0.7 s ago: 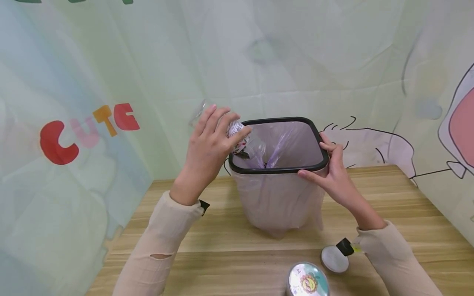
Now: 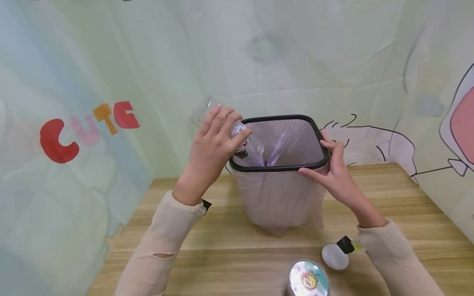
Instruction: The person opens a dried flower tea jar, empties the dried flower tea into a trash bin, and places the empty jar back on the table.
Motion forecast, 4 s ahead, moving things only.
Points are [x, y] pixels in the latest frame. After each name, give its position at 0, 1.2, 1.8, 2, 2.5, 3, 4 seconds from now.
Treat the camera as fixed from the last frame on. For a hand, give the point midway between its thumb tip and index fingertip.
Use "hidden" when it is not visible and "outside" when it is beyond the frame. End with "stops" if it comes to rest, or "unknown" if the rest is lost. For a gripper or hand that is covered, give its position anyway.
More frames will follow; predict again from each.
clear plastic jar with floral label: [232, 131] [240, 134] [240, 132] [240, 132] [242, 135] [239, 134] [234, 140]
left hand: [228, 129] [237, 132] [237, 132] [239, 132] [240, 133] [237, 133] [231, 129]

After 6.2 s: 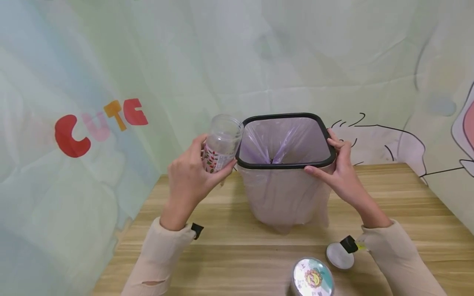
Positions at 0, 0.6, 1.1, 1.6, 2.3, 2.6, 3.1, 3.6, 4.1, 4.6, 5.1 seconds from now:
clear plastic jar with floral label: [221, 148] [219, 161] [215, 183] [215, 200] [218, 214] [221, 222] [225, 228] stops
left hand: [213, 151] [212, 164] [210, 183] [210, 197] [214, 211] [217, 217] [221, 221] [224, 223] [224, 223] [224, 224] [220, 229]
right hand: [308, 155] [308, 154] [308, 154] [308, 154] [308, 154] [308, 154] [308, 154] [308, 154] [308, 154] [309, 156] [318, 167]

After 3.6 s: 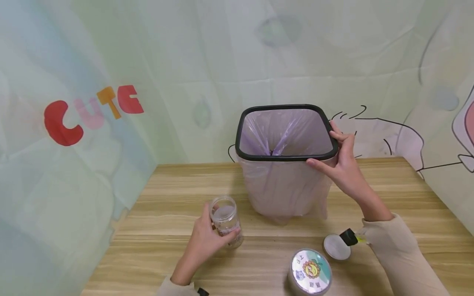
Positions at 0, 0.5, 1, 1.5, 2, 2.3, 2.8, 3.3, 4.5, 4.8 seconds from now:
left hand: [223, 215] [223, 215] [222, 217] [218, 222] [211, 231] [209, 239] [214, 255] [228, 266] [277, 262] [293, 266]
right hand: [309, 147] [309, 148] [311, 150] [319, 161] [330, 184] [330, 201] [322, 241] [312, 261] [300, 272] [299, 272]

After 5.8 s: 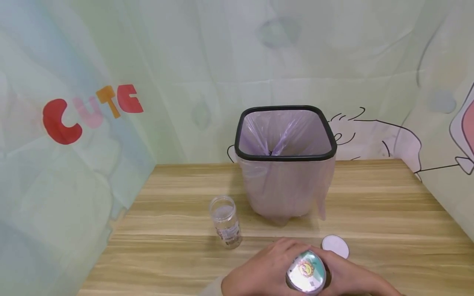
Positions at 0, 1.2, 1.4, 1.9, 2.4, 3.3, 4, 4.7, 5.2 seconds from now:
round lid with sunflower sticker: [306, 271] [299, 256] [299, 254] [297, 252] [296, 251] [292, 239] [293, 244] [294, 246] [295, 240]
clear cup of dried flower tea: [306, 280] [302, 263] [302, 262] [300, 260] [299, 259] [297, 251] [296, 254] [297, 255] [299, 252]
left hand: [301, 267] [297, 256] [296, 255] [294, 253] [293, 253] [287, 239] [289, 244] [291, 248] [291, 241]
right hand: [292, 271] [287, 255] [286, 253] [285, 251] [284, 250] [280, 239] [280, 246] [281, 247] [282, 242]

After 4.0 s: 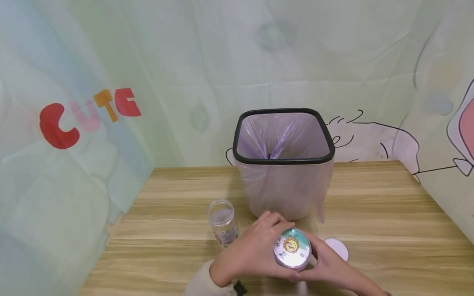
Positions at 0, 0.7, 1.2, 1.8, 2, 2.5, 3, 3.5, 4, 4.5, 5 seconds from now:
round lid with sunflower sticker: [292, 247] [293, 250] [294, 243] [296, 264] [296, 266] [294, 256] [293, 250] stops
clear cup of dried flower tea: [295, 257] [296, 259] [299, 255] [298, 270] [299, 272] [298, 265] [297, 260] stops
left hand: [288, 248] [290, 251] [290, 245] [296, 264] [295, 269] [293, 259] [293, 250] [292, 254] [289, 246] [292, 257] [288, 250]
right hand: [279, 250] [280, 251] [281, 245] [285, 262] [286, 265] [282, 257] [281, 250] [281, 253] [280, 248] [279, 253] [279, 249]

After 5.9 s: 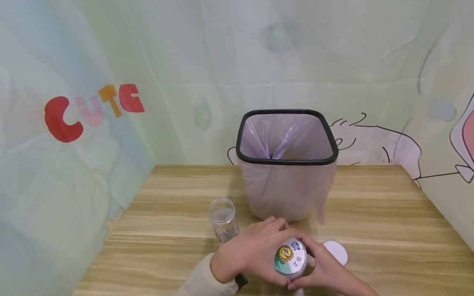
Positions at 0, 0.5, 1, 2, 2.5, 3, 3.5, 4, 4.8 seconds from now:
round lid with sunflower sticker: [290, 256] [290, 254] [289, 253] [290, 255] [290, 251] [289, 256] [289, 251] [282, 248] [273, 244]
clear cup of dried flower tea: [294, 263] [294, 262] [293, 262] [295, 263] [294, 260] [294, 264] [295, 262] [298, 260] [312, 257]
left hand: [288, 257] [288, 256] [289, 256] [290, 257] [289, 252] [288, 256] [286, 252] [279, 247] [268, 243]
right hand: [278, 255] [276, 253] [276, 251] [277, 254] [276, 253] [276, 256] [278, 255] [281, 256] [300, 255]

